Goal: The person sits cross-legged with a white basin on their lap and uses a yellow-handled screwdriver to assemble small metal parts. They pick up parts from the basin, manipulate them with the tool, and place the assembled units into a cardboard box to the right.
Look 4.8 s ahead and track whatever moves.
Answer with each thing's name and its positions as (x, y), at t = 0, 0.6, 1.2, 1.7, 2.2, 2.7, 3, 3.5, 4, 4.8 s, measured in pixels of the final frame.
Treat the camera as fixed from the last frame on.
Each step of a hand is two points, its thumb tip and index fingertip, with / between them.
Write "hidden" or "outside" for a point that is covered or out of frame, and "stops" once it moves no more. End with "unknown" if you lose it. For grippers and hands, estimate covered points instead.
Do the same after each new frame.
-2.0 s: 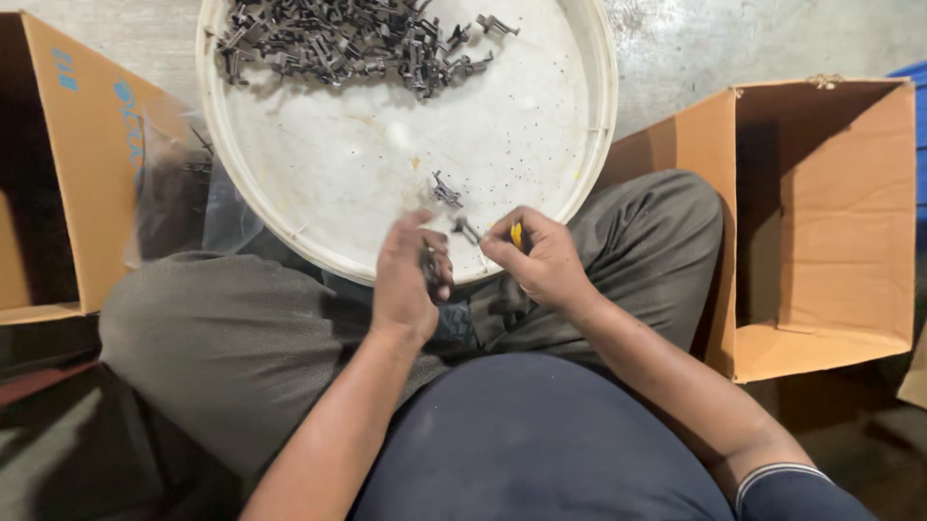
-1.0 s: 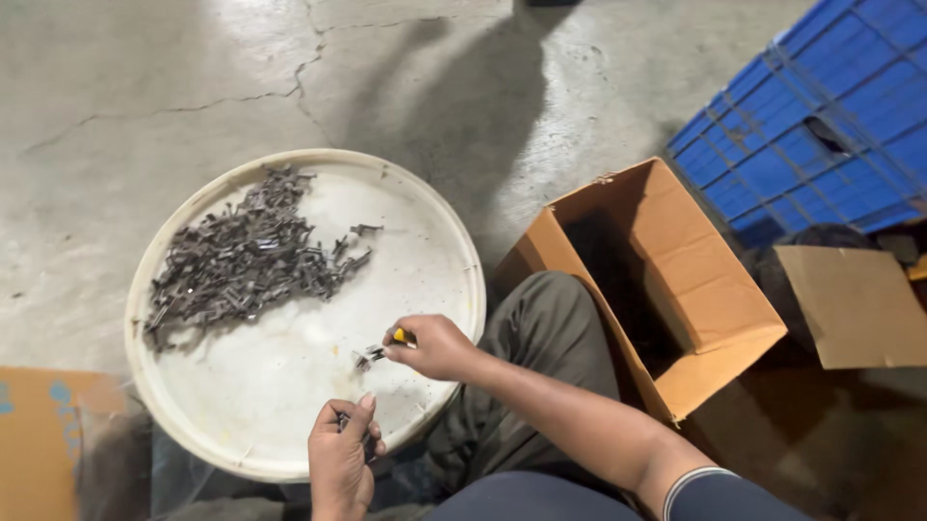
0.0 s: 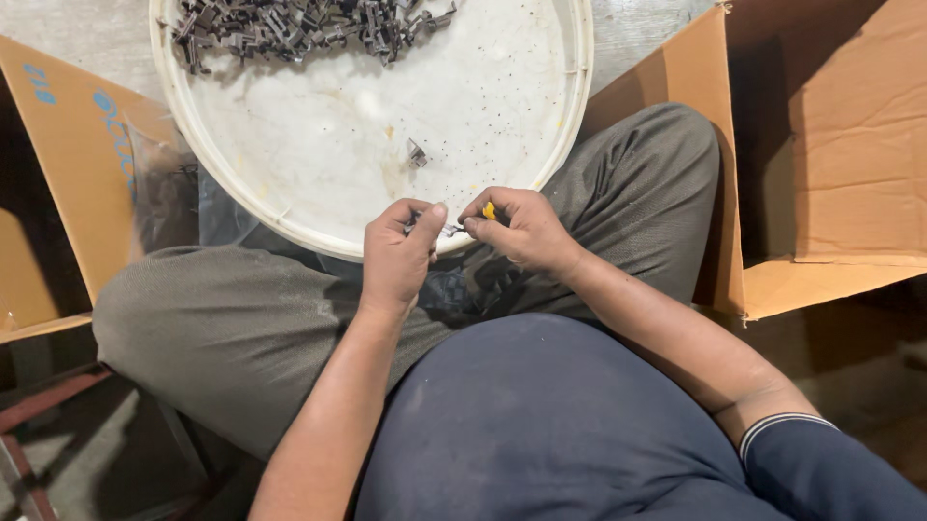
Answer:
yellow-handled tool: (490, 211) (498, 201) (493, 222) (507, 224) (510, 208) (510, 211) (509, 216) (512, 213) (513, 216) (501, 211)
right hand: (471, 224)/(469, 223) (467, 216)/(469, 210) (460, 239)/(500, 229) (459, 238)/(500, 233) (466, 223)/(504, 215) (467, 225)/(506, 219) (467, 226)/(508, 223) (468, 225)/(508, 219) (465, 227)/(508, 226) (470, 225)/(500, 220)

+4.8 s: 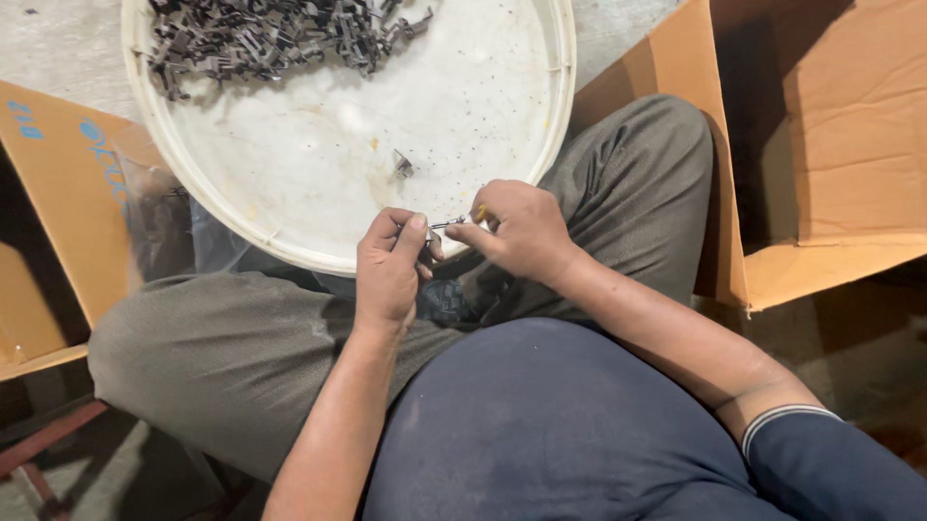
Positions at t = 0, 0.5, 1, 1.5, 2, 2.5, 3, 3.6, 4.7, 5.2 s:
yellow-handled tool: (484, 211) (482, 215) (489, 226) (488, 224) (491, 229) (478, 206) (492, 210) (477, 213) (472, 206) (467, 238)
small dark pronged clip: (442, 226) (445, 232) (444, 243) (445, 245) (446, 244) (436, 220) (465, 224) (449, 230) (445, 233) (445, 248)
handful of small dark clips: hidden hidden (406, 240) (406, 242) (404, 242) (413, 244) (422, 247) (414, 241) hidden (432, 266)
left hand: (420, 216)/(425, 224) (428, 218)/(441, 233) (434, 217)/(437, 241) (435, 220)/(438, 243) (433, 219)/(436, 244) (420, 209)/(434, 228) (458, 237)/(456, 237) (443, 221)/(448, 239) (432, 215)/(443, 230) (435, 221)/(439, 239)
right hand: (454, 228)/(483, 221) (456, 238)/(459, 221) (454, 248)/(484, 233) (459, 244)/(480, 229) (454, 244)/(475, 238) (454, 221)/(454, 217) (469, 207)/(468, 211) (456, 225)/(453, 227) (457, 224)/(453, 213) (443, 279)/(482, 245)

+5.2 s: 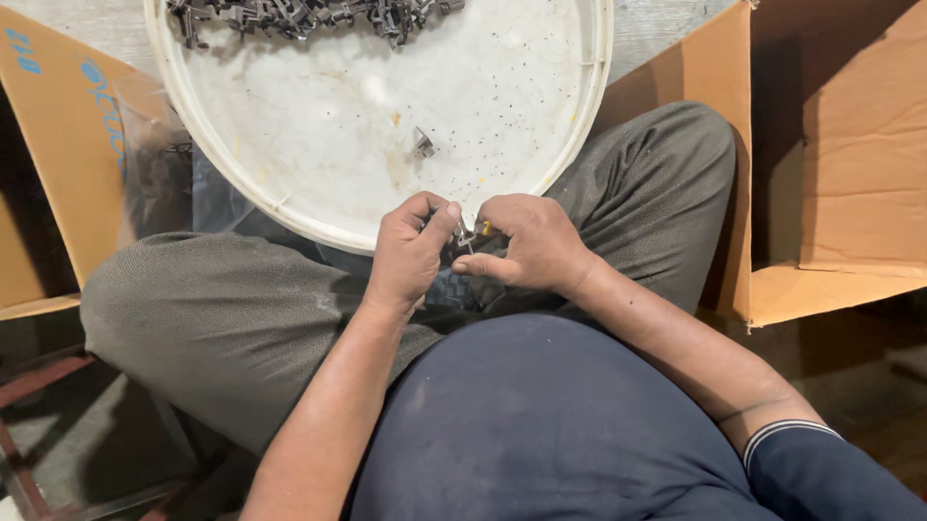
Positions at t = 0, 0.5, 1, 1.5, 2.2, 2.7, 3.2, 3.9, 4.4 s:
yellow-handled tool: (487, 229) (486, 227) (483, 229) (484, 232) (498, 219) (496, 208) (476, 229) (485, 226) (497, 225)
small dark pronged clip: (462, 236) (463, 238) (463, 239) (461, 238) (461, 235) (464, 234) (445, 226) (452, 232) (472, 235)
right hand: (457, 269)/(501, 237) (458, 270)/(502, 235) (454, 271)/(502, 237) (453, 269)/(502, 241) (470, 252)/(472, 227) (478, 222)/(477, 228) (476, 233)/(457, 211) (475, 235)/(466, 220) (473, 284)/(486, 223)

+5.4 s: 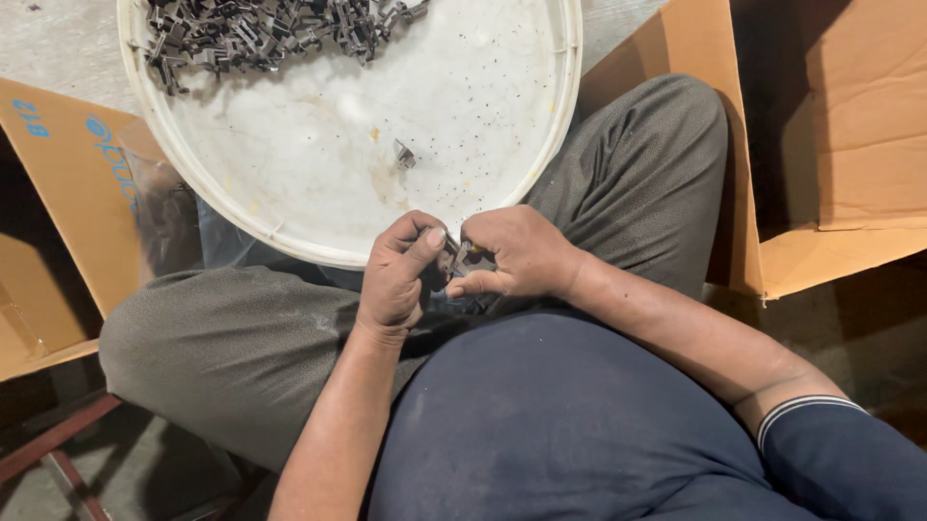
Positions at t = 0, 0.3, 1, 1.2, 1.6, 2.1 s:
yellow-handled tool: (475, 249) (480, 236) (498, 209) (494, 220) stops
small dark pronged clip: (455, 252) (444, 247) (463, 212) (470, 218) stops
left hand: (439, 230)/(442, 234) (421, 226)/(427, 229) (454, 237)/(464, 223) (458, 245)/(466, 228) stops
right hand: (452, 290)/(484, 256) (457, 285)/(463, 238) (461, 233)/(495, 214) (462, 241)/(504, 226) (462, 248)/(501, 231) (463, 246)/(496, 236)

